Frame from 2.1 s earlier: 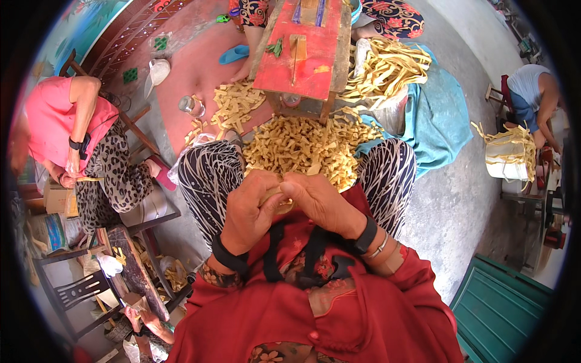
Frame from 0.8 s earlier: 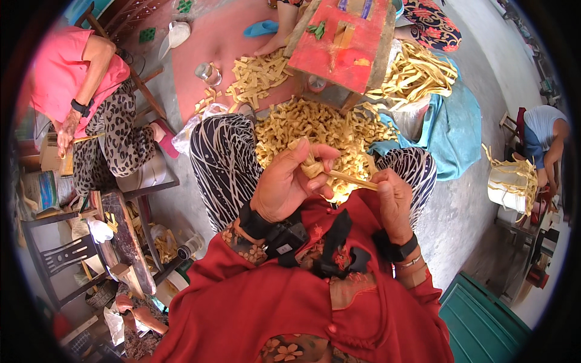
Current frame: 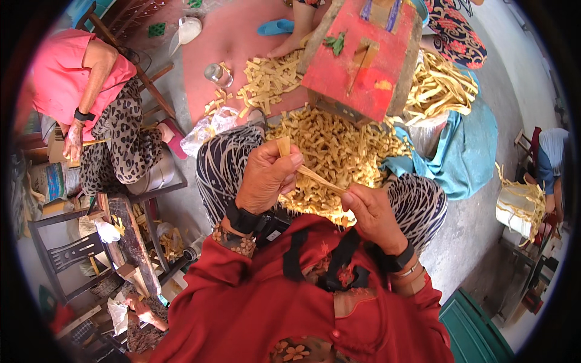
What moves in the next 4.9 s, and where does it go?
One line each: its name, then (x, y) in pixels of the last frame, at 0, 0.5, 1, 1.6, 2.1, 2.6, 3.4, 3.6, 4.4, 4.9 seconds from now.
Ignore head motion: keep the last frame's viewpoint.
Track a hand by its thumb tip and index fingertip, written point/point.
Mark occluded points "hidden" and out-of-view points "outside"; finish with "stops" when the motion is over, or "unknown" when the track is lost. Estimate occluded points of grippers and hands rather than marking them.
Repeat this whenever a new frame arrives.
long yellow tofu skin strip: (313, 175) (355, 73) (337, 179) (325, 185) (320, 221) (325, 224) (339, 198) (338, 191) (343, 143) (370, 94)
left hand: (297, 155)/(297, 157) (338, 61)/(333, 64) (325, 160)/(327, 175) (321, 199)/(321, 204) (318, 217)/(320, 209) (341, 227)/(352, 197) (308, 168)/(338, 180) (319, 172)/(339, 187) (323, 127)/(322, 128) (330, 73)/(327, 78)
right hand: (343, 195)/(349, 204) (381, 86)/(391, 97) (304, 207)/(313, 204) (332, 191)/(331, 194) (326, 205)/(325, 216) (342, 219)/(335, 216) (367, 212)/(372, 212) (365, 207)/(369, 204) (370, 162)/(380, 174) (380, 99)/(387, 108)

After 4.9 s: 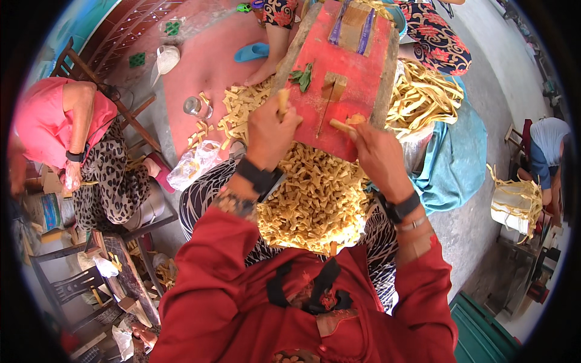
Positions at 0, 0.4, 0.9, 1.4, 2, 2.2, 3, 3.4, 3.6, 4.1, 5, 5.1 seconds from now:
long yellow tofu skin strip: (343, 127) (300, 222) (287, 242) (298, 230) (310, 264) (311, 256) (320, 237) (316, 220) (317, 209) (334, 102) (310, 227) (328, 242)
left hand: (299, 109)/(297, 115) (300, 200)/(304, 214) (287, 204)/(294, 216) (295, 246)/(295, 241) (309, 255)/(318, 237) (322, 260)/(331, 233) (288, 219)/(317, 221) (307, 207)/(307, 211) (291, 185)/(292, 186) (315, 90)/(314, 94) (296, 208)/(303, 220) (299, 218)/(301, 234)
right hand: (354, 132)/(363, 140) (289, 244)/(296, 242) (297, 268)/(290, 267) (307, 235)/(308, 245) (325, 253)/(314, 256) (326, 242)/(313, 253) (357, 240)/(357, 240) (331, 237)/(334, 239) (348, 225)/(356, 232) (362, 114)/(369, 125) (319, 257)/(304, 260) (342, 237)/(320, 231)

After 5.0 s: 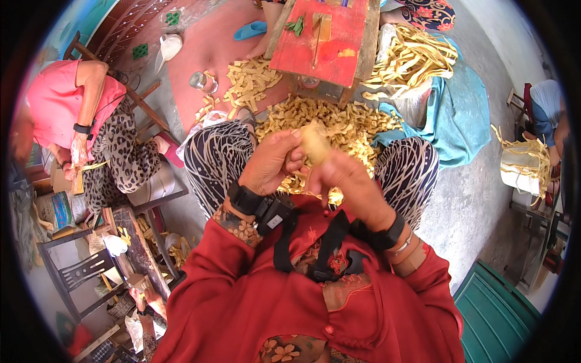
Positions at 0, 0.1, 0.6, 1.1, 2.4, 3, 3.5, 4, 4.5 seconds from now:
long yellow tofu skin strip: (314, 143) (333, 154) (319, 149) (330, 173) (331, 164) (308, 160) (312, 148) (324, 37) (324, 86)
left hand: (299, 132)/(308, 145) (303, 136)/(306, 153) (311, 144)/(314, 136) (329, 172)/(342, 142) (316, 152)/(325, 154) (284, 137)/(282, 140) (289, 133)/(288, 134) (303, 33)/(304, 35) (296, 110)/(291, 112)
right hand: (325, 164)/(310, 175) (345, 136)/(323, 139) (324, 136)/(320, 161) (346, 157)/(337, 164) (348, 178)/(353, 174) (350, 179)/(354, 192) (342, 165)/(352, 177) (353, 49)/(363, 58) (333, 100)/(339, 106)

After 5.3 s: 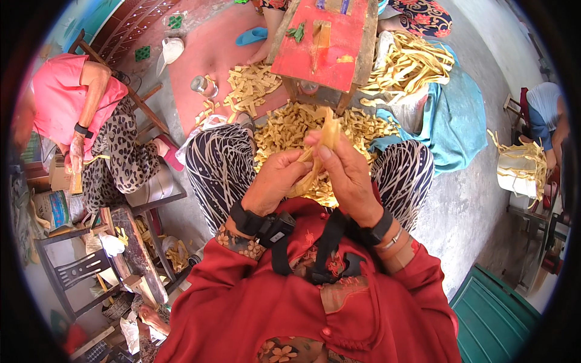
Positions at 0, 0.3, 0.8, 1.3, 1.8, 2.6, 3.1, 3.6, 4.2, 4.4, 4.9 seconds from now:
long yellow tofu skin strip: (321, 152) (300, 147) (302, 196) (315, 196) (334, 195) (323, 179) (315, 158) (319, 66) (317, 111) (302, 175) (330, 151)
left hand: (308, 162)/(316, 166) (292, 163)/(295, 153) (298, 188)/(306, 163) (311, 180)/(325, 159) (295, 171)/(333, 181) (300, 153)/(327, 165) (306, 146)/(310, 150) (297, 59)/(301, 60) (296, 113)/(295, 125) (317, 145)/(324, 159) (309, 148)/(310, 162)
right hand: (324, 148)/(312, 145) (310, 145)/(306, 158) (319, 186)/(316, 188) (328, 174)/(319, 165) (380, 189)/(375, 199) (348, 198)/(359, 205) (339, 176)/(342, 183) (351, 74)/(365, 83) (335, 124)/(341, 127) (303, 177)/(311, 177) (334, 143)/(327, 149)

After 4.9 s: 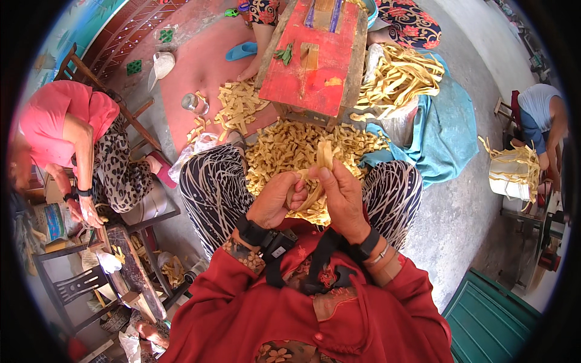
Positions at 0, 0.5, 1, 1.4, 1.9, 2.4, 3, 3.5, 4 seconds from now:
long yellow tofu skin strip: (319, 177) (296, 182) (307, 200) (307, 197) (317, 194) (304, 183) (311, 75) (286, 167) (287, 194)
left hand: (298, 173)/(299, 188) (298, 189)/(295, 180) (307, 202)/(314, 178) (311, 190)/(321, 170) (275, 165)/(307, 170) (295, 168)/(297, 174) (294, 69)/(293, 77) (296, 158)/(294, 170) (284, 173)/(294, 185)
right hand: (322, 171)/(315, 177) (309, 175)/(309, 191) (321, 191)/(310, 200) (321, 187)/(312, 188) (354, 198)/(357, 205) (324, 198)/(330, 205) (336, 83)/(348, 90) (300, 173)/(309, 172) (292, 212)/(291, 217)

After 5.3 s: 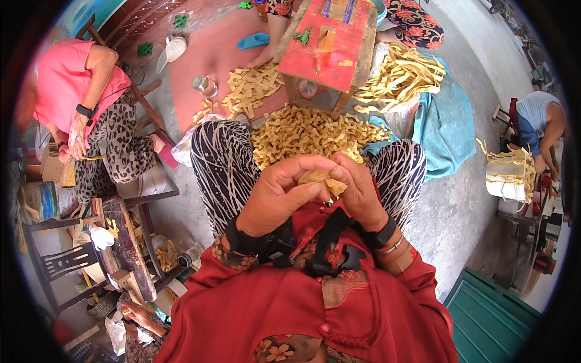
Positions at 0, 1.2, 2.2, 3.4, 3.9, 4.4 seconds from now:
long yellow tofu skin strip: (321, 180) (321, 169) (318, 181) (343, 146) (336, 148) (328, 156)
left hand: (320, 192)/(331, 163) (299, 151)/(326, 161) (294, 176)/(296, 171) (326, 156)/(349, 140) (335, 154)/(336, 138) (327, 140)/(327, 143)
right hand: (331, 170)/(326, 176) (346, 185)/(351, 181) (360, 198)/(368, 193) (341, 158)/(333, 126) (336, 159)/(337, 161) (331, 166)/(337, 161)

